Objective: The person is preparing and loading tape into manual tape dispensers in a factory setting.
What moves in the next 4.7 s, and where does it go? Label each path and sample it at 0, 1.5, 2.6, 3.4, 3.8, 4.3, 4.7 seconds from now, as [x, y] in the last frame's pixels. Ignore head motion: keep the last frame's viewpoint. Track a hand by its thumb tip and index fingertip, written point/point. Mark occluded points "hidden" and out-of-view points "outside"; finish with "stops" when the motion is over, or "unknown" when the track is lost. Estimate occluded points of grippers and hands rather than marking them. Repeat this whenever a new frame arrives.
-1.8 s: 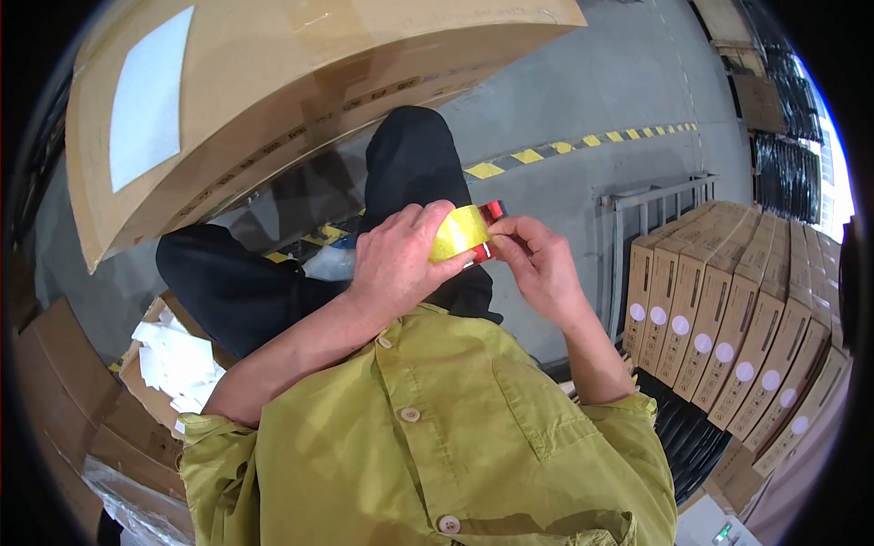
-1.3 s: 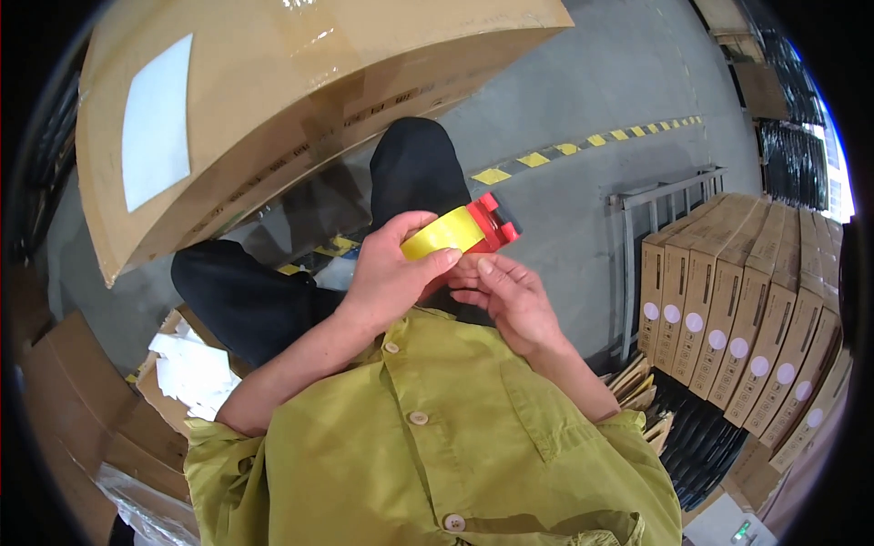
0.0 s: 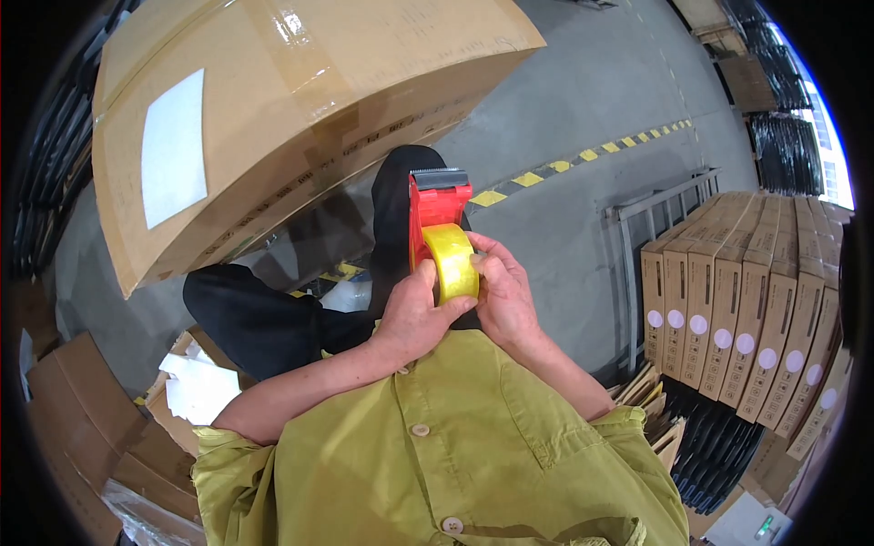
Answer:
red tape dispenser with yellow tape roll: [442, 239] [443, 241] [446, 247] [446, 252] [441, 255] stops
left hand: [468, 301]/[451, 276] [468, 293]/[449, 273] [454, 276]/[435, 231] [447, 282]/[440, 233] [436, 285]/[438, 233] [448, 282]/[435, 236] [445, 282]/[434, 239]
right hand: [479, 257]/[464, 236] [493, 264]/[478, 251] [479, 247]/[475, 243] [473, 256]/[476, 246] [469, 256]/[474, 255] [469, 254]/[472, 258] [468, 253]/[468, 260]

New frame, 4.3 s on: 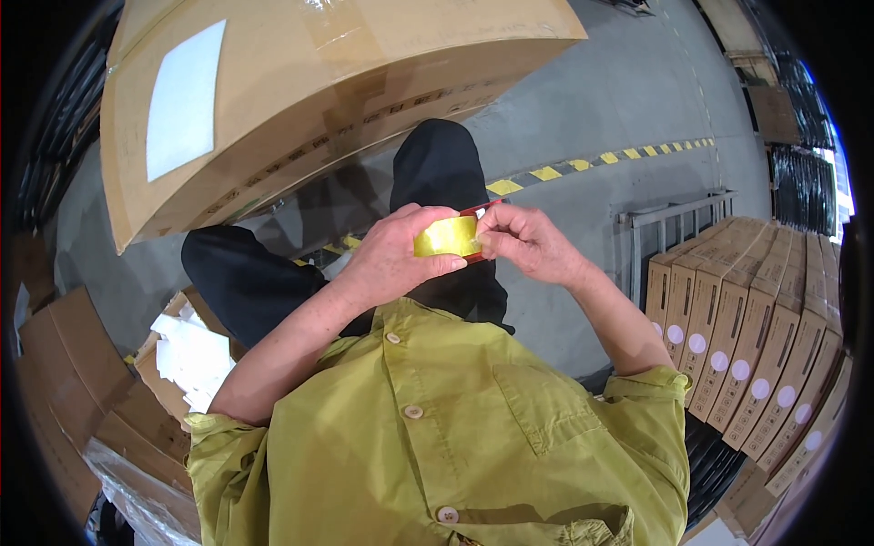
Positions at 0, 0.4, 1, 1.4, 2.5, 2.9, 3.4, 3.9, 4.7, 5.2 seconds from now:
left hand: [460, 266]/[451, 217] [456, 266]/[450, 221] [468, 256]/[465, 221] [457, 239]/[451, 232] [453, 266]/[455, 199] [452, 257]/[453, 195] [469, 257]/[463, 194] unknown
right hand: [484, 240]/[487, 244] [483, 239]/[482, 246] [485, 246]/[484, 239] [495, 215]/[489, 214] [483, 239]/[487, 240] [480, 231]/[487, 227] [491, 231]/[490, 227] [488, 222]/[488, 215] [480, 255]/[482, 238] [475, 252]/[480, 244]

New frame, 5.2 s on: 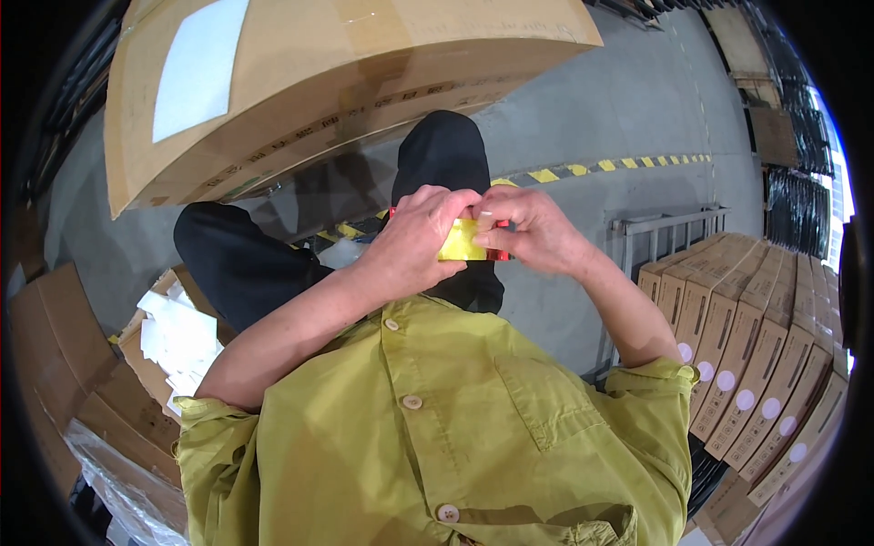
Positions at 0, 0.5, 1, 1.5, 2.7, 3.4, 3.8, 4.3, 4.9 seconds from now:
red tape dispenser with yellow tape roll: [466, 239] [464, 239] [464, 236] [456, 231] [478, 176] [471, 161] [486, 171] [485, 170] [476, 193]
left hand: [459, 266]/[477, 202] [457, 263]/[473, 202] [455, 260]/[464, 202] [444, 257]/[439, 203] [471, 230]/[449, 156] [502, 192]/[482, 144] [520, 211]/[505, 156] [511, 191]/[498, 160] [523, 243]/[493, 193]
right hand: [479, 242]/[484, 235] [481, 229]/[487, 228] [488, 210]/[492, 209] [500, 212]/[508, 221] [513, 169]/[525, 179] [504, 157]/[517, 164] [531, 163]/[545, 171] [507, 186]/[527, 159] [507, 245]/[490, 165]

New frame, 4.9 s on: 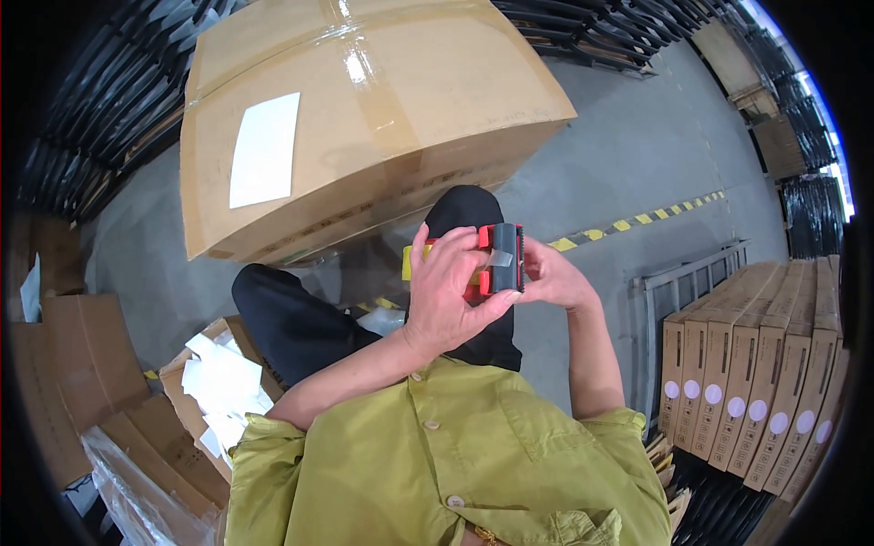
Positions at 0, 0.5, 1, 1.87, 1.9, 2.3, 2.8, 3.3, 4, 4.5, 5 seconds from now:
red tape dispenser with yellow tape roll: [478, 261] [461, 265] [438, 275] [408, 274] [410, 272] [419, 251] [415, 239] [448, 246] [483, 223] [509, 225] [512, 243]
left hand: [514, 296]/[488, 259] [442, 262]/[447, 240] [398, 219]/[404, 216] [334, 214]/[344, 187] [363, 240]/[360, 191] [337, 249]/[334, 235] [325, 411]/[346, 380] [324, 449]/[346, 442] [426, 422]/[450, 403] [421, 453]/[449, 453] [395, 482]/[407, 504]
right hand: [507, 301]/[492, 238] [483, 314]/[460, 273] [458, 323]/[444, 274] [434, 328]/[429, 286] [435, 325]/[431, 284] [437, 308]/[435, 274] [422, 310]/[434, 268] [439, 307]/[457, 264] [460, 278]/[477, 230] [478, 269]/[514, 225] [491, 284]/[518, 242]

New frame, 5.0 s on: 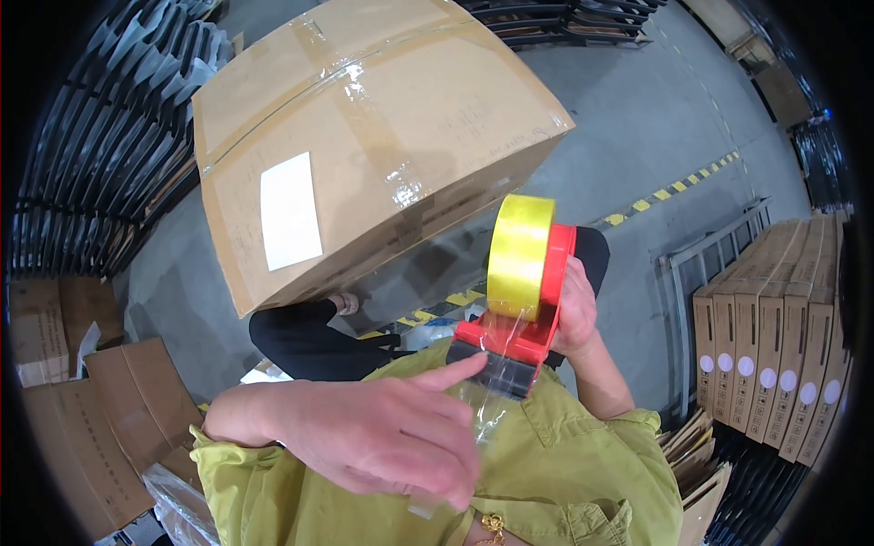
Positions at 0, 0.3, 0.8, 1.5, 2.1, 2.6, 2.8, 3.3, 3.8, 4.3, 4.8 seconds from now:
red tape dispenser with yellow tape roll: [519, 289] [509, 291] [491, 285] [483, 294] [475, 303] [521, 341] [506, 341] [506, 295] [512, 301] stops
strip of clear tape: hidden hidden hidden hidden hidden [455, 287] [451, 303] [462, 338] [235, 240] [196, 200] [230, 243]
left hand: [438, 489]/[446, 503] [460, 488]/[464, 493] [440, 492]/[464, 488] [468, 503]/[492, 492] [446, 357]/[441, 331] [424, 259]/[426, 245] [451, 289]/[455, 272] [472, 326]/[485, 312] [214, 247]/[205, 231] [190, 203]/[183, 202] [215, 240]/[215, 242]
right hand: [511, 310]/[530, 274] [497, 320]/[507, 275] [489, 319]/[504, 280] [484, 325]/[502, 288] [475, 353]/[487, 311] [535, 349]/[535, 338] [513, 343]/[526, 341] [512, 291]/[509, 294] [520, 295]/[515, 297] [516, 297]/[512, 298] [524, 298]/[519, 299]

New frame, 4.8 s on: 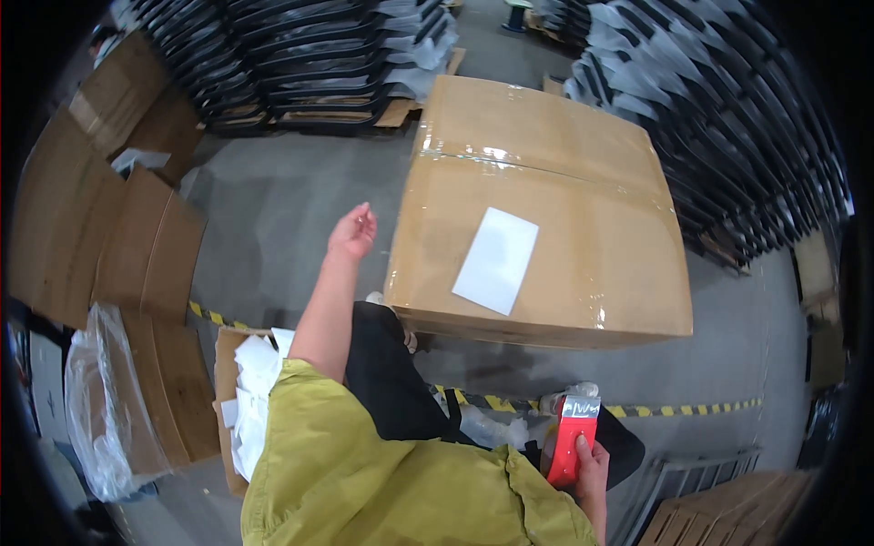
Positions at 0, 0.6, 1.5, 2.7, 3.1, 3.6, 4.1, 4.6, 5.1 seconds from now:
red tape dispenser with yellow tape roll: [571, 435] [571, 428] [560, 433] [561, 431] [552, 434] [571, 438] [570, 454] [565, 452] [563, 447]
strip of clear tape: [374, 218] [382, 247] hidden hidden hidden hidden hidden hidden hidden
left hand: [365, 204]/[361, 205] [415, 231]/[408, 228] [403, 221]/[434, 230] [563, 410]/[568, 401] [571, 408]/[567, 395] [564, 464]/[572, 447] [533, 477]/[548, 461] [528, 447]/[522, 432] [539, 501]/[548, 493]
right hand: [583, 437]/[574, 435] [582, 423]/[574, 426] [567, 432]/[564, 431] [557, 457]/[572, 426] [532, 465]/[556, 430] [529, 475]/[554, 447] [535, 475]/[562, 462] [538, 483]/[565, 462] [538, 468]/[562, 458]

